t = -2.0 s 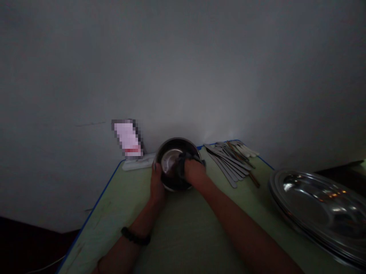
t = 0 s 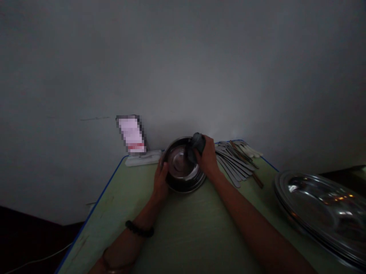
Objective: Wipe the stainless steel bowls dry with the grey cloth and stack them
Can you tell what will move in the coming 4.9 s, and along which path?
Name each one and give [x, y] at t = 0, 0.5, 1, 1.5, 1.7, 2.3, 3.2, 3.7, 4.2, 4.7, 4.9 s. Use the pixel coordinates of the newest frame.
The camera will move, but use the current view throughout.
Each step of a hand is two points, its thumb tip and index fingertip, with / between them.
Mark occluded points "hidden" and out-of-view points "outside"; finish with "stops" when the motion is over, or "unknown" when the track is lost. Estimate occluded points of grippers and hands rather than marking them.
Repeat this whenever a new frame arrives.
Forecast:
stainless steel bowl: [185, 164] [191, 170] [182, 157] [185, 162] [184, 157] [183, 155] [180, 155] [185, 158] [179, 155] [180, 151] [183, 161]
grey cloth: [196, 146] [192, 149] [196, 158] [188, 146] [203, 144] [201, 149] [197, 157] [192, 145] [194, 157] [201, 137] [188, 147]
left hand: [166, 161]/[168, 154] [176, 167]/[173, 156] [175, 167]/[163, 152] [180, 156]/[184, 149] [175, 155]/[175, 151] [169, 152]/[164, 136] [167, 160]/[167, 156] [173, 152]/[178, 142] [167, 158]/[167, 151] [169, 153]/[169, 137] [179, 159]/[180, 143]
right hand: [197, 148]/[199, 136] [193, 146]/[194, 141] [194, 154]/[196, 150] [198, 143]/[192, 139] [199, 144]/[201, 143] unknown

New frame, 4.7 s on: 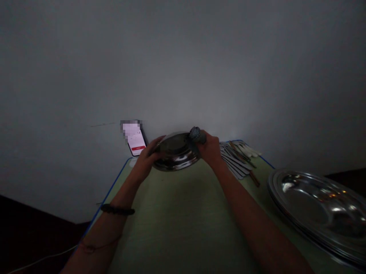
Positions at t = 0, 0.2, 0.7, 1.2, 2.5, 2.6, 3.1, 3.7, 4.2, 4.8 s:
stainless steel bowl: [176, 151] [179, 161] [175, 157] [171, 160] [162, 160] [162, 161] [168, 152] [168, 147] [171, 160] [178, 141]
grey cloth: [196, 138] [184, 148] [191, 156] [185, 156] [178, 160] [178, 160] [194, 145] [200, 129] [193, 150] [212, 127]
left hand: [165, 154]/[166, 139] [174, 159]/[176, 144] [163, 160]/[164, 156] [159, 162]/[162, 160] [145, 159]/[154, 155] [143, 159]/[152, 155] [139, 143]/[153, 144] [142, 126]/[134, 148] [165, 140]/[156, 155] [141, 130]/[140, 145]
right hand: [194, 141]/[190, 138] [193, 145]/[183, 141] [188, 154]/[191, 155] [187, 160]/[187, 154] [174, 181]/[173, 175] [175, 187]/[171, 179] [186, 153]/[182, 153] [186, 131]/[193, 145] [186, 146]/[184, 152] [206, 117]/[199, 125]

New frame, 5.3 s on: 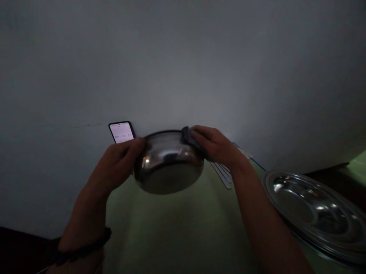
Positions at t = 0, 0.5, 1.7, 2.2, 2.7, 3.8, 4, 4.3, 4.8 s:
stainless steel bowl: [169, 161] [169, 184] [169, 190] [169, 185] [168, 169] [175, 151] [169, 169] [173, 171] [172, 180]
grey cloth: [193, 140] [175, 159] [173, 160] [181, 157] [196, 151] [207, 142] [193, 151] [185, 151] [177, 159]
left hand: [147, 141]/[140, 161] [165, 155]/[156, 172] [169, 157]/[162, 174] [162, 153]/[154, 171] [145, 142]/[142, 159] [142, 142]/[144, 155] [151, 147]/[148, 163] [159, 151]/[154, 163] [165, 157]/[159, 171]
right hand: [186, 134]/[184, 143] [172, 153]/[177, 164] [169, 158]/[175, 170] [172, 154]/[181, 165] [185, 139]/[189, 150] [199, 127]/[194, 137] [184, 143]/[185, 153] [180, 146]/[184, 155] [172, 154]/[176, 163]

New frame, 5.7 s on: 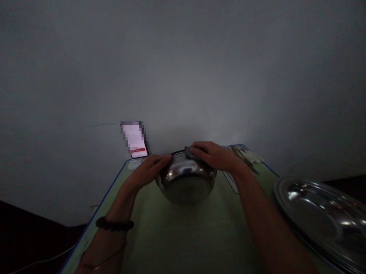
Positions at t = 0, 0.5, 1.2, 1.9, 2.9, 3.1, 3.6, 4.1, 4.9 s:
stainless steel bowl: [186, 177] [186, 163] [185, 176] [169, 157] [157, 137] [170, 134] [189, 148] [186, 150] [173, 151]
grey cloth: [193, 154] [204, 146] [197, 152] [194, 116] [174, 146] [176, 137] [208, 130] [201, 130] [187, 127]
left hand: [175, 157]/[169, 171] [163, 159]/[167, 167] [171, 158]/[170, 171] [151, 134]/[156, 143] [128, 133]/[146, 132] [158, 131]/[167, 153] [171, 135]/[168, 166] [166, 131]/[169, 163] [147, 125]/[154, 151]
right hand: [189, 150]/[190, 158] [198, 139]/[198, 148] [191, 147]/[194, 156] [195, 128]/[182, 125] [166, 160]/[177, 135] [174, 155]/[180, 125] [212, 123]/[197, 112] [203, 128]/[192, 113] [181, 133]/[169, 114]

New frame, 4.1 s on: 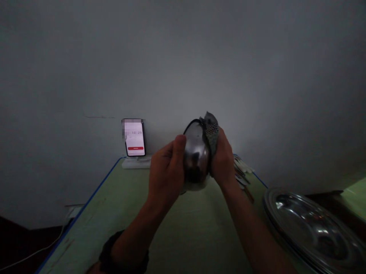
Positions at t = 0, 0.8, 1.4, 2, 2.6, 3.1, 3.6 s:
stainless steel bowl: [197, 154] [187, 152] [179, 137] [170, 137] [189, 189] [181, 152] [186, 173]
grey cloth: [210, 136] [204, 132] [190, 139] [196, 139] [201, 157] [212, 141] [209, 150]
left hand: [182, 133]/[181, 164] [164, 125]/[167, 151] [152, 136]/[168, 129] [139, 137]/[154, 123] [187, 152]/[186, 169] unknown
right hand: [214, 134]/[203, 120] [200, 137]/[188, 118] [172, 156]/[174, 130] [192, 152]/[201, 128] [196, 149]/[190, 155] [212, 131]/[200, 135] [205, 136]/[197, 145]

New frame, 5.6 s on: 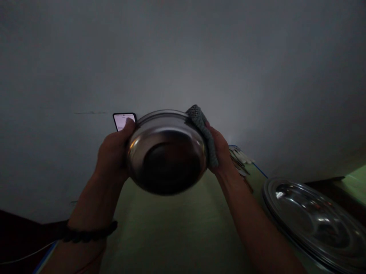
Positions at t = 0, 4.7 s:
grey cloth: [204, 133] [190, 134]
right hand: [204, 121]/[188, 124] [188, 145]/[190, 131]

